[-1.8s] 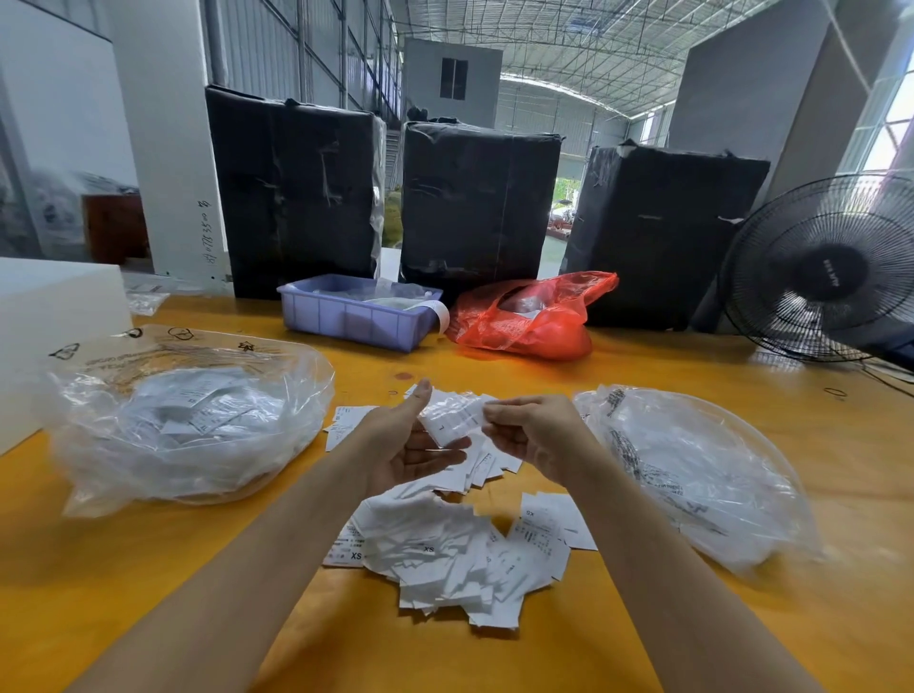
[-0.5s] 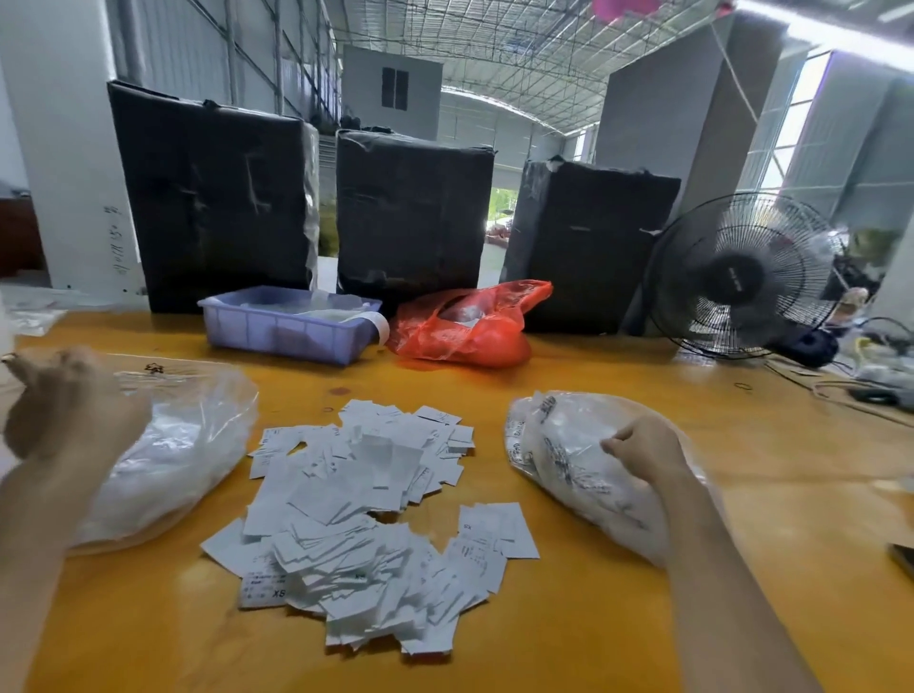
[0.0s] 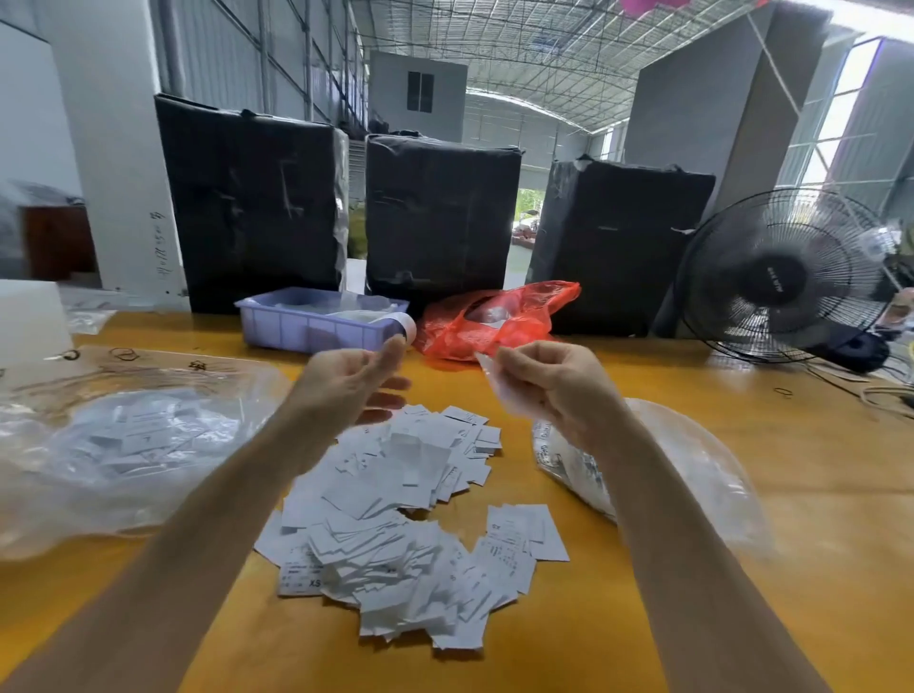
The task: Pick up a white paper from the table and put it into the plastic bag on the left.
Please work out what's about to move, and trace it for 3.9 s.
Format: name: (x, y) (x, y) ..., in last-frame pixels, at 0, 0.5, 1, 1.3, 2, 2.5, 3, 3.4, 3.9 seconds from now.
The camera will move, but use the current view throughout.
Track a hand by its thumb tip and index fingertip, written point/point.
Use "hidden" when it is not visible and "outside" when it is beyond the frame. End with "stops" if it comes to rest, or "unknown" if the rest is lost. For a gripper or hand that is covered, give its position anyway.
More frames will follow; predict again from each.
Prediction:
small clear plastic pouch: (507, 386) (415, 419) (356, 410) (358, 419) (358, 421) (357, 422) (368, 432) (380, 421) (382, 410)
white paper label: hidden hidden hidden hidden (381, 483) (404, 427) (426, 416) (437, 410) (411, 457)
left hand: (406, 342)/(405, 374) (420, 413)/(418, 415) (369, 405)/(350, 407) (369, 416)/(354, 406) (366, 455)/(348, 461) (362, 404)/(360, 412) (381, 415)/(380, 411) (385, 399)/(385, 397) (397, 394)/(388, 383)
right hand: (498, 354)/(497, 366) (421, 418)/(424, 397) (353, 503)/(346, 473) (363, 507)/(382, 498) (348, 517)/(372, 478) (407, 443)/(404, 440) (428, 419)/(445, 412) (441, 410)/(436, 391) (393, 442)/(387, 449)

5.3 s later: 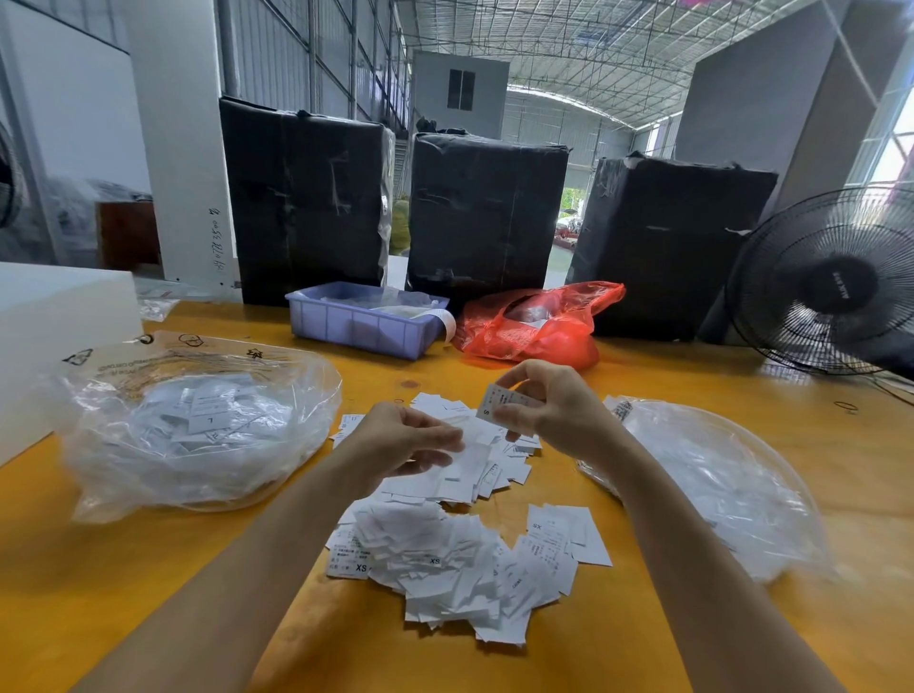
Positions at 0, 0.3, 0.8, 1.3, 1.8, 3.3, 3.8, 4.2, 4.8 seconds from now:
small clear plastic pouch: (447, 453) (447, 453) (448, 453) (456, 453) (462, 445) (475, 450) (472, 435) (259, 371) hidden
white paper label: (504, 406) (504, 416) (505, 416) (494, 431) (482, 430) (475, 453) (472, 435) (259, 371) hidden
left hand: (463, 433)/(459, 439) (465, 430)/(461, 436) (465, 431)/(463, 436) (468, 436)/(465, 437) (468, 409)/(471, 431) (483, 434)/(477, 431) (471, 437)/(464, 437) (238, 375)/(237, 365) (275, 388)/(257, 383)
right hand: (491, 412)/(496, 387) (493, 424)/(496, 401) (495, 422)/(498, 403) (486, 440)/(488, 421) (483, 441)/(487, 394) (493, 430)/(488, 401) (489, 413)/(496, 400) (636, 387)/(633, 388) (669, 466)/(685, 476)

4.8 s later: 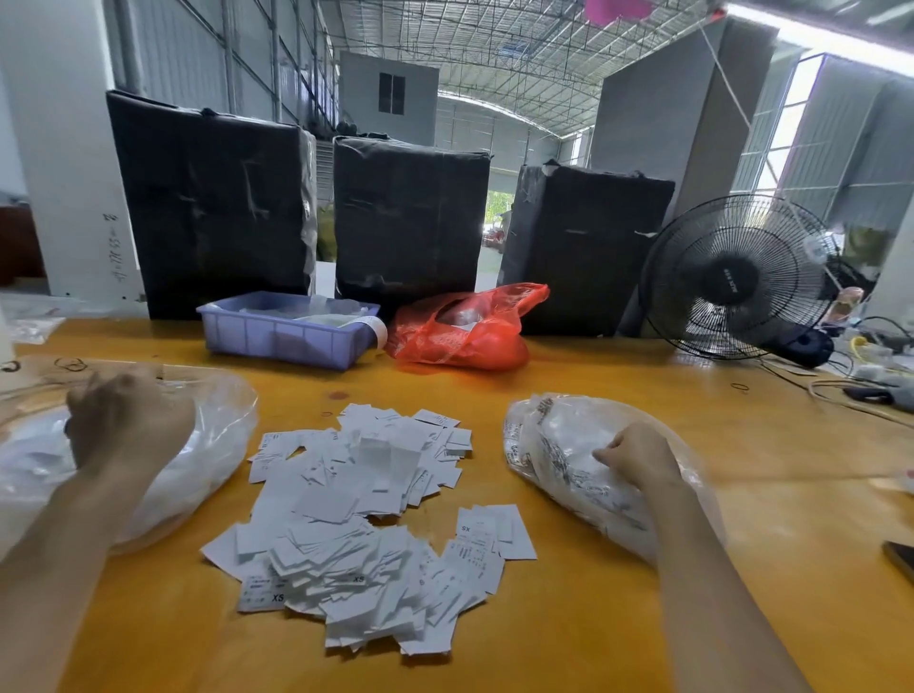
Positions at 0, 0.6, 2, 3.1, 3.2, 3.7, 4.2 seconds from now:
left hand: (181, 411)/(159, 407) (233, 385)/(216, 356) (314, 401)/(303, 373) (336, 415)/(331, 391) (336, 416)/(333, 392) (351, 418)/(348, 394) (367, 421)/(366, 394)
right hand: (590, 456)/(604, 464) (603, 454)/(614, 462) (599, 437)/(599, 446) (585, 464)/(606, 474) (598, 445)/(606, 465) (604, 391)/(590, 404) (598, 449)/(609, 468)

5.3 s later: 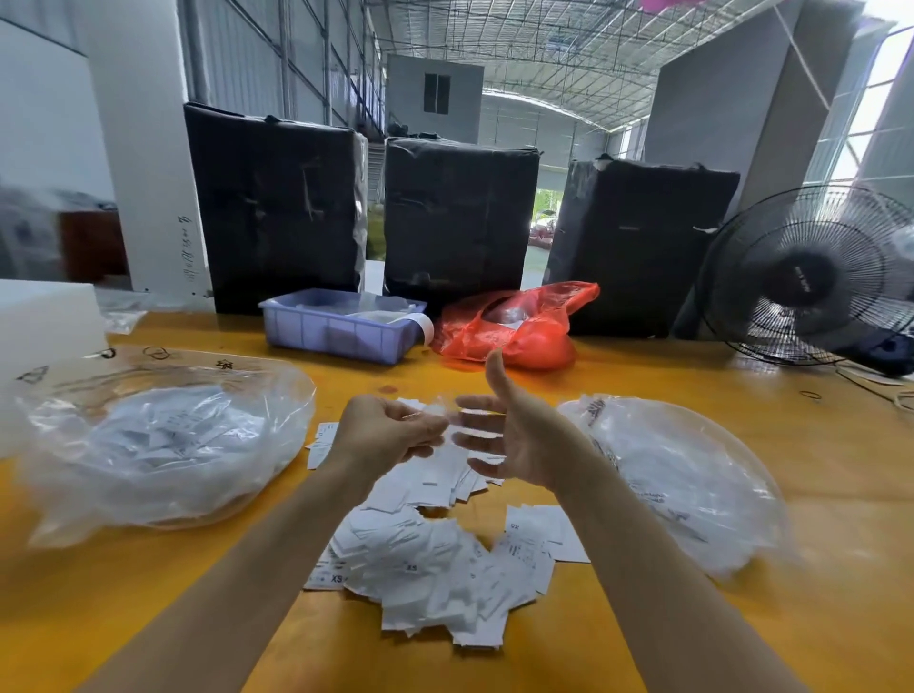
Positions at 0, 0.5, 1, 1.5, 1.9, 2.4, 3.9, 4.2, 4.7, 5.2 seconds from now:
small clear plastic pouch: (446, 424) (438, 424) (405, 410) (416, 412) (419, 414) (423, 416) (446, 467) (446, 470) stops
white paper label: hidden hidden hidden hidden hidden (497, 518) (486, 433) (490, 436) (491, 444) (486, 460)
left hand: (450, 416)/(441, 427) (423, 393)/(423, 400) (414, 395)/(401, 400) (422, 398)/(417, 412) (428, 402)/(423, 414) (429, 405)/(424, 417) (462, 455)/(459, 455) (462, 458)/(459, 462) stops
right hand: (478, 354)/(446, 409) (440, 439)/(440, 447) (518, 487)/(516, 471) (501, 548)/(502, 499) (508, 548)/(520, 505) (447, 532)/(473, 495) (476, 419)/(472, 413) (483, 425)/(476, 419) (476, 435)/(473, 429) (465, 452)/(461, 445)

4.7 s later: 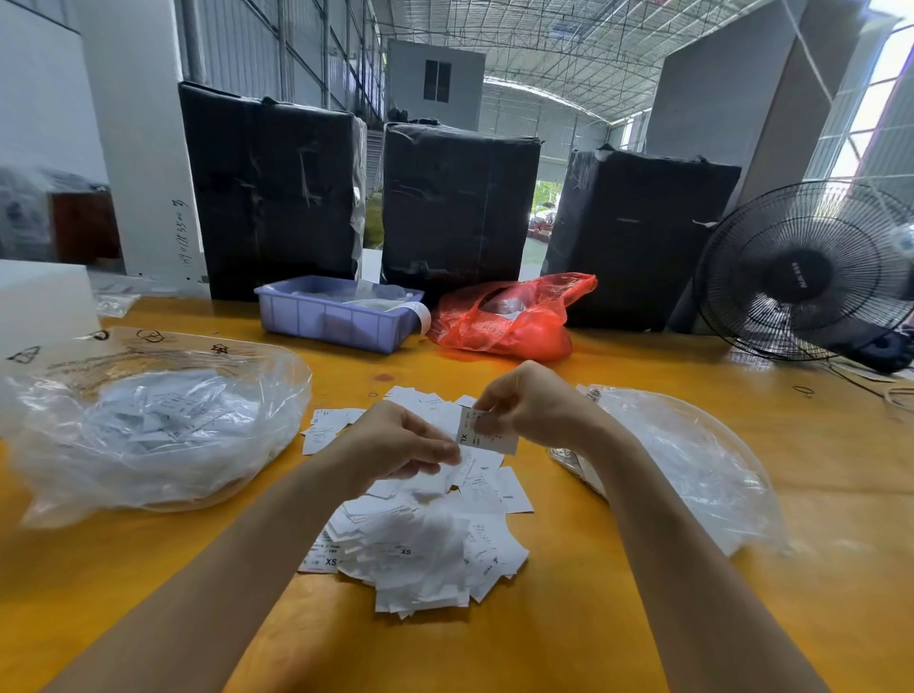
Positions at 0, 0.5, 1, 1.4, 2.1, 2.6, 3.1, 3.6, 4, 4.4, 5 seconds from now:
small clear plastic pouch: (446, 463) (447, 462) (444, 452) (443, 454) (446, 454) (443, 456) (437, 439) stops
white paper label: (487, 432) (481, 448) (491, 422) (487, 421) (487, 422) (482, 454) (460, 429) (487, 392) (481, 401) (477, 403) (469, 429)
left hand: (461, 452)/(458, 453) (463, 450)/(458, 455) (457, 424)/(460, 443) (459, 427)/(462, 445) (460, 429)/(465, 446) (465, 418)/(465, 450) (449, 403)/(447, 430) (450, 424)/(453, 433) (454, 427)/(457, 438) (457, 428)/(457, 436) (451, 408)/(452, 431)
right hand: (472, 422)/(469, 417) (461, 439)/(457, 432) (476, 409)/(474, 414) (472, 408)/(471, 414) (471, 407)/(471, 415) (460, 451)/(463, 438) (460, 420)/(466, 407) (496, 376)/(501, 385) (486, 392)/(494, 391) (481, 395)/(492, 394) (479, 426)/(481, 424)

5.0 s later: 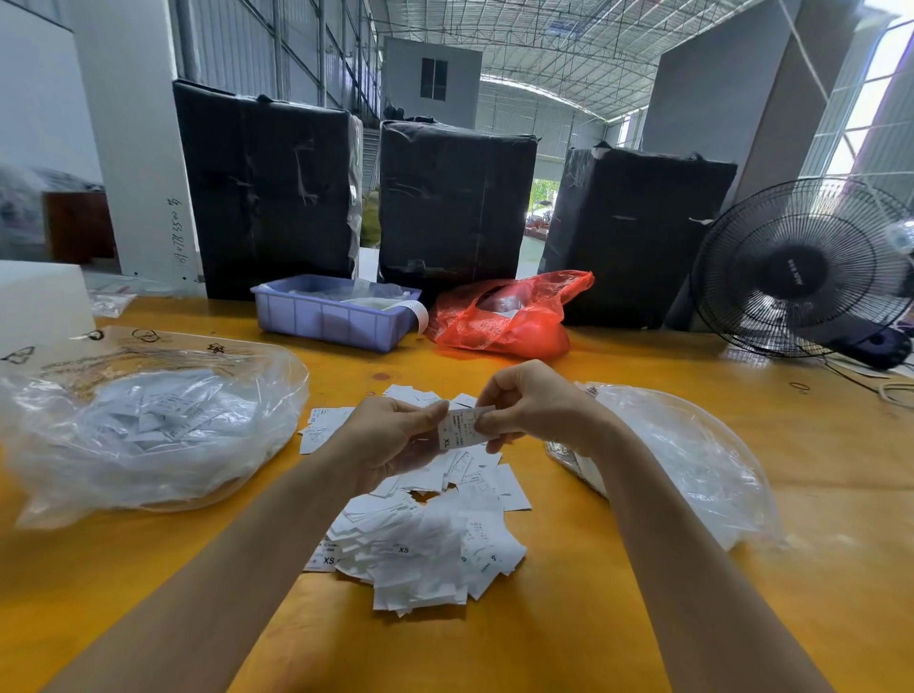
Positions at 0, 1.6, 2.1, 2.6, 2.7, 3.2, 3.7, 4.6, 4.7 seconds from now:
small clear plastic pouch: (431, 443) (451, 425) (219, 381) hidden hidden hidden hidden hidden hidden
white paper label: (466, 427) (451, 425) (219, 381) hidden hidden hidden hidden hidden hidden
small clear plastic pouch: hidden hidden hidden hidden hidden (561, 383) (443, 436) (448, 462) (451, 462)
left hand: (448, 406)/(449, 429) (442, 438)/(439, 441) (184, 376)/(182, 388) (247, 388)/(218, 381) (274, 381)/(247, 363) (420, 403)/(415, 412) (429, 425)/(435, 437) (456, 478)/(457, 446) (457, 471)/(454, 455)
right hand: (476, 424)/(478, 422) (467, 409)/(469, 401) (661, 441)/(672, 443) (652, 447)/(662, 470) (654, 450)/(658, 463) (556, 394)/(550, 400) (436, 454)/(439, 459) (436, 452)/(453, 479) (448, 435)/(450, 469)

